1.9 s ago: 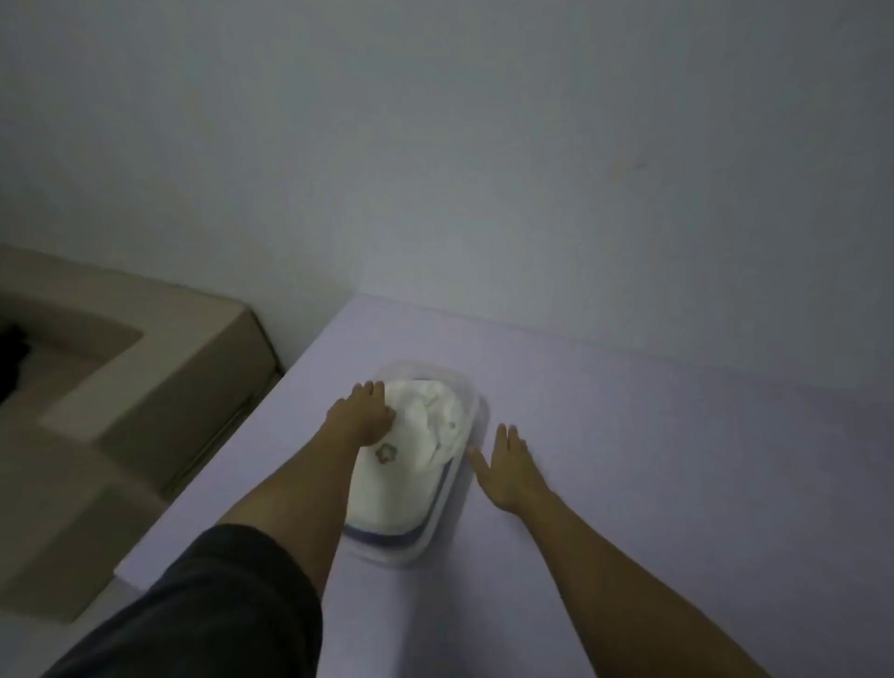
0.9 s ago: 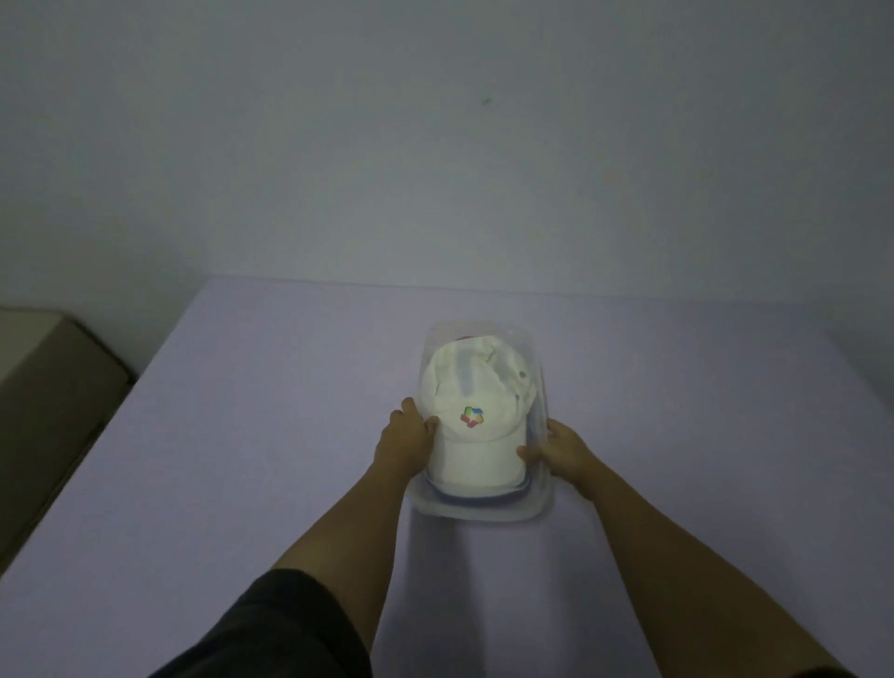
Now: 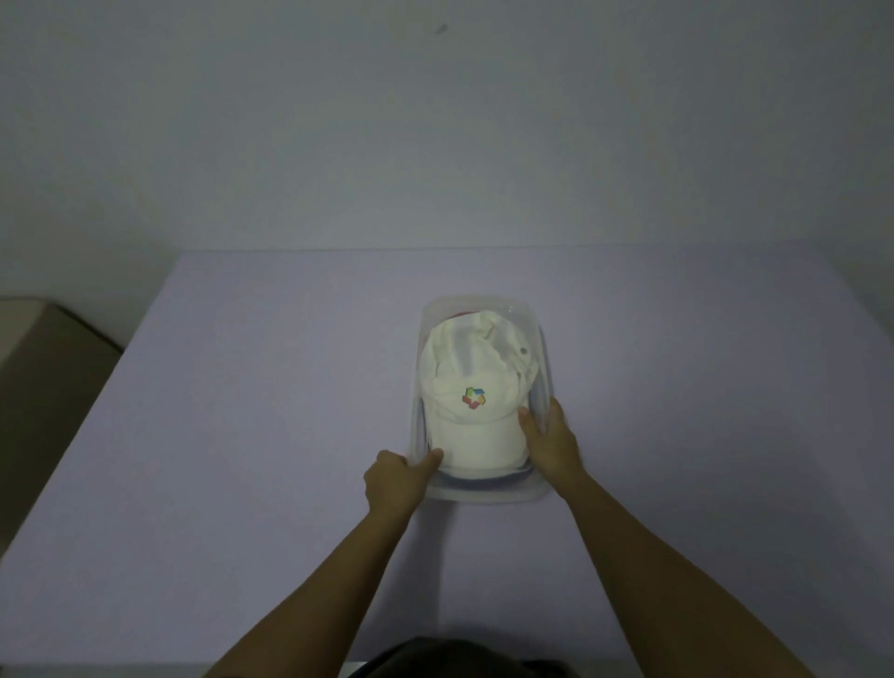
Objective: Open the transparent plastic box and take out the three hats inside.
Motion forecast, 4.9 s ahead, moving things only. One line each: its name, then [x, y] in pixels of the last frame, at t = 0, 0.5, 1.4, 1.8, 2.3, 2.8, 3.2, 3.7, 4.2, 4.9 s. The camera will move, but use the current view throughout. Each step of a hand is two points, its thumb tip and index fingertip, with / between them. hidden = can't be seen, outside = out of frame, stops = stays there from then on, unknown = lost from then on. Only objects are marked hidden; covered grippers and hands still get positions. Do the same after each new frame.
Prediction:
transparent plastic lid: [481, 398] [482, 396] [351, 405] [359, 414] stops
white cap with colorful logo: [476, 397] [476, 397] [476, 397] [476, 397] [476, 397] [472, 398] [462, 401] [549, 320] [599, 335] [601, 324]
left hand: [439, 446]/[412, 473] [438, 443]/[402, 452] [271, 443]/[266, 438] [304, 464]/[294, 471] [401, 406]/[389, 396] [410, 416]/[417, 425] [409, 410]/[415, 417] stops
right hand: [520, 406]/[541, 395] [524, 403]/[538, 395] [535, 444]/[551, 400] [533, 435]/[551, 398] [500, 431]/[526, 439] [467, 438]/[522, 398] [453, 448]/[521, 387] [565, 359]/[599, 314] [614, 348]/[635, 327] [483, 368]/[499, 348]

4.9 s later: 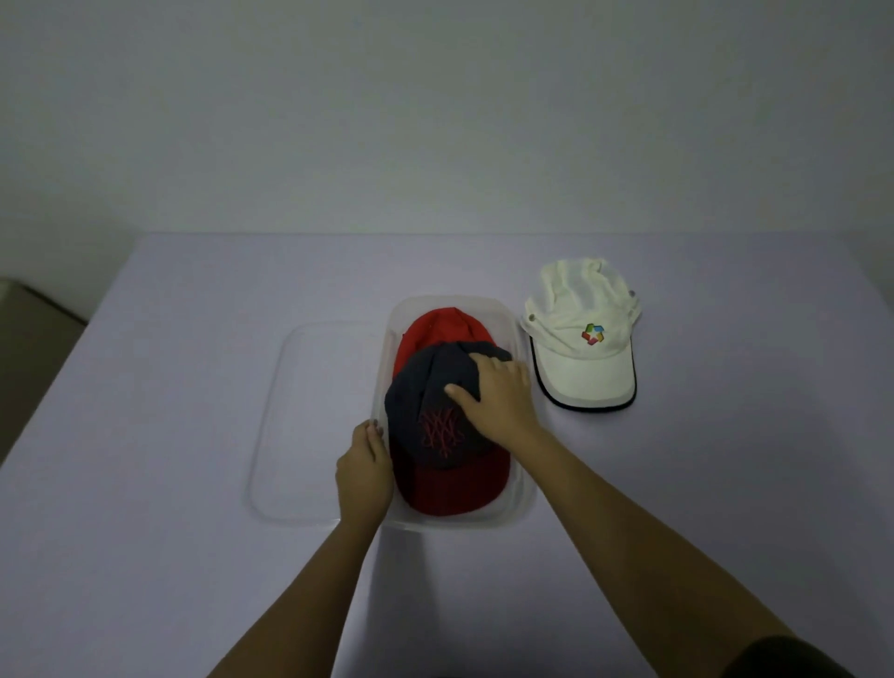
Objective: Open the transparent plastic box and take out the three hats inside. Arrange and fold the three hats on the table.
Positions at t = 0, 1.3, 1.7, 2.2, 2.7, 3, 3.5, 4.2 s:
navy cap with maroon brim: [446, 424] [601, 457] [601, 457] [601, 457] [601, 457] [601, 457] [601, 457] [595, 472]
red cap with black patch: [443, 330] [443, 330] [448, 401] [506, 332] [737, 357] stops
left hand: [370, 428]/[379, 428] [369, 427]/[376, 427] [367, 427]/[372, 424] [448, 318]/[436, 293] [725, 345]/[700, 322] [724, 367]/[713, 352] [675, 449]/[674, 406] [587, 591]/[565, 524]
right hand: [452, 380]/[474, 355] [441, 375]/[476, 333] [427, 395]/[477, 338] [510, 333]/[587, 258] [766, 343]/[826, 286] [756, 357]/[796, 312] [725, 457]/[737, 412] [621, 607]/[643, 535]

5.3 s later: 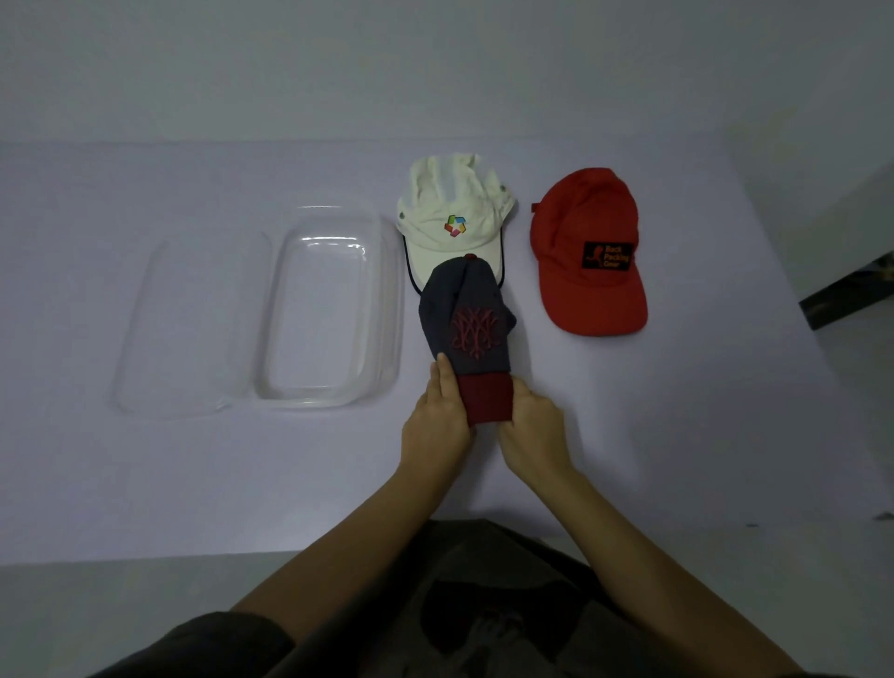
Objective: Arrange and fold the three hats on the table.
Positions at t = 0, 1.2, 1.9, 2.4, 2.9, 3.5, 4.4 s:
navy cap with maroon brim: [471, 334] [483, 310] [479, 307] [486, 306] [481, 297] [485, 297] [474, 362]
left hand: [467, 400]/[437, 351] [462, 381]/[439, 328] [465, 385]/[449, 330] [450, 386]/[442, 341] [457, 375]/[460, 358] [457, 368]/[445, 328] [454, 398]/[454, 349]
right hand: [502, 401]/[498, 388] [516, 382]/[523, 357] [505, 372]/[522, 380] [536, 404]/[539, 372] [504, 390]/[515, 352] [521, 376]/[517, 337] [567, 422]/[569, 361]

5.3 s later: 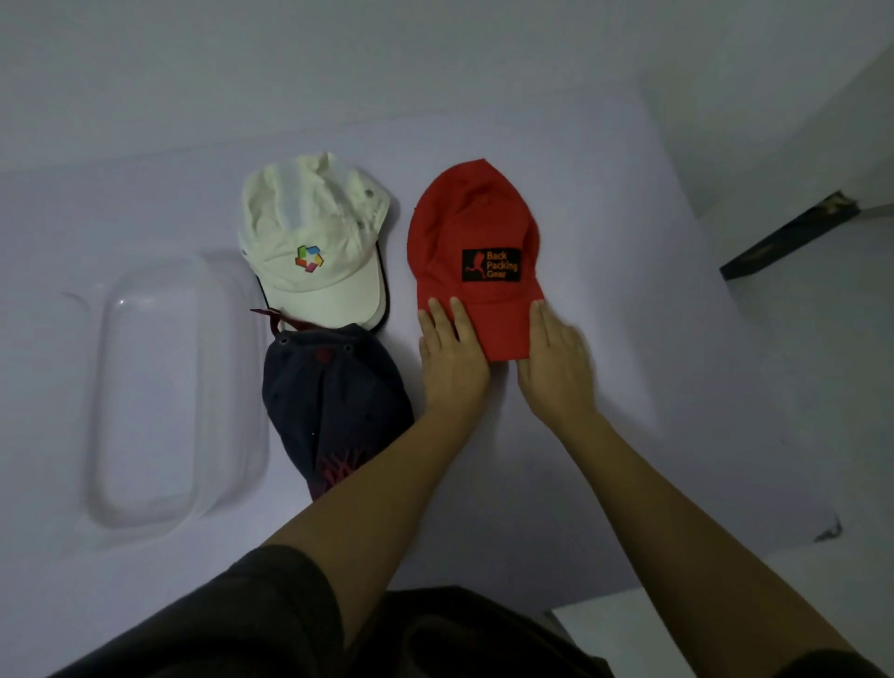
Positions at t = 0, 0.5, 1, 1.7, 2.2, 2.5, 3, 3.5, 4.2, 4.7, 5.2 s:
red cap with black patch: [478, 260] [496, 236] [461, 239] [441, 267] [462, 263] [446, 261] [464, 249] [510, 251] [484, 283] [484, 341] [482, 341]
left hand: [469, 344]/[445, 304] [465, 322]/[415, 256] [438, 329]/[455, 272] [418, 379]/[377, 299] [432, 374]/[398, 296] [434, 366]/[395, 284] [452, 365]/[431, 299] [490, 363]/[446, 266] [485, 384]/[446, 312] [475, 449]/[453, 360] [307, 267]/[302, 211]
right hand: [522, 353]/[536, 313] [543, 320]/[578, 256] [476, 341]/[501, 262] [545, 350]/[555, 270] [532, 359]/[552, 293] [519, 363]/[501, 313] [503, 363]/[553, 278] [501, 374]/[561, 285] [519, 384]/[537, 310] [546, 461]/[541, 368] [405, 291]/[364, 230]

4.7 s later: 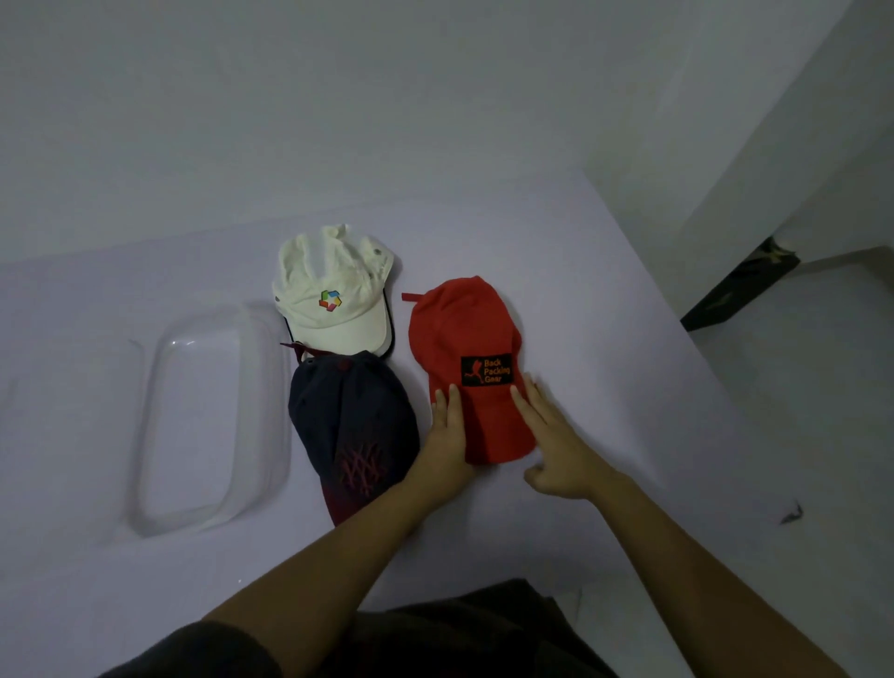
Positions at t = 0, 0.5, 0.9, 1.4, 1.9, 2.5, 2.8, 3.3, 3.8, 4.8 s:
white cap with colorful logo: [332, 296] [332, 296] [332, 296] [326, 265] [315, 236] [263, 110] [269, 112] [266, 121] [270, 113] [265, 161]
left hand: [468, 450]/[446, 375] [332, 305]/[329, 267] [321, 315]/[329, 289] [347, 325]/[325, 261] [296, 285]/[305, 234] [258, 183]/[242, 142] [258, 178]/[263, 136] [252, 202]/[206, 144] [250, 182]/[218, 137] [287, 265]/[225, 180]
right hand: [528, 459]/[517, 379] [406, 322]/[375, 279] [380, 333]/[346, 292] [377, 317]/[364, 274] [358, 275]/[357, 222] [306, 180]/[300, 99] [300, 175]/[288, 121] [359, 210]/[333, 113] [295, 195]/[317, 108] [276, 241]/[278, 139]

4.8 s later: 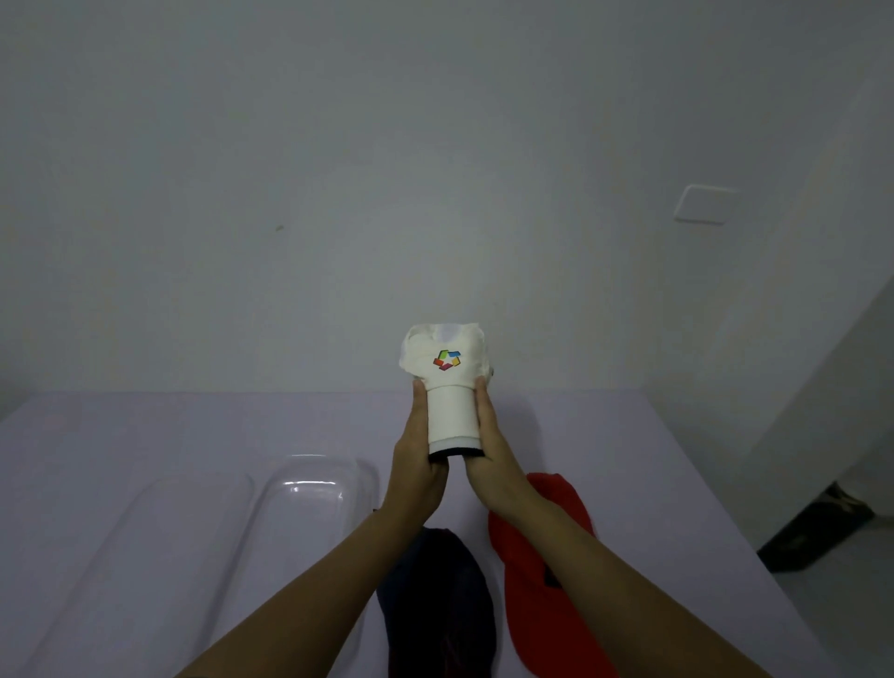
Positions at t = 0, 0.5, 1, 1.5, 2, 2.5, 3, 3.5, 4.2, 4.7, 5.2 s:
white cap with colorful logo: [448, 375] [451, 398] [455, 437] [443, 420] [441, 435] [436, 445] stops
navy cap with maroon brim: [440, 612] [440, 612] [440, 612] [440, 612] [440, 612] [440, 612] [436, 635] [427, 669] [428, 638] [438, 640] [446, 673]
left hand: [436, 444]/[416, 381] [440, 473]/[426, 412] [475, 475]/[452, 435] [433, 471]/[422, 428] [425, 493]/[426, 443] [413, 473]/[415, 463] [452, 568]/[443, 565] [439, 577]/[444, 588] [422, 533]/[434, 528] [432, 537]/[444, 533] [435, 580]/[444, 589]
right hand: [450, 431]/[474, 370] [476, 459]/[491, 402] [449, 478]/[477, 431] [456, 482]/[470, 425] [456, 496]/[461, 446] [458, 499]/[459, 464] [452, 649]/[463, 541] [469, 621]/[462, 603] [486, 579]/[471, 589] [478, 548]/[471, 579] [486, 578]/[468, 583]

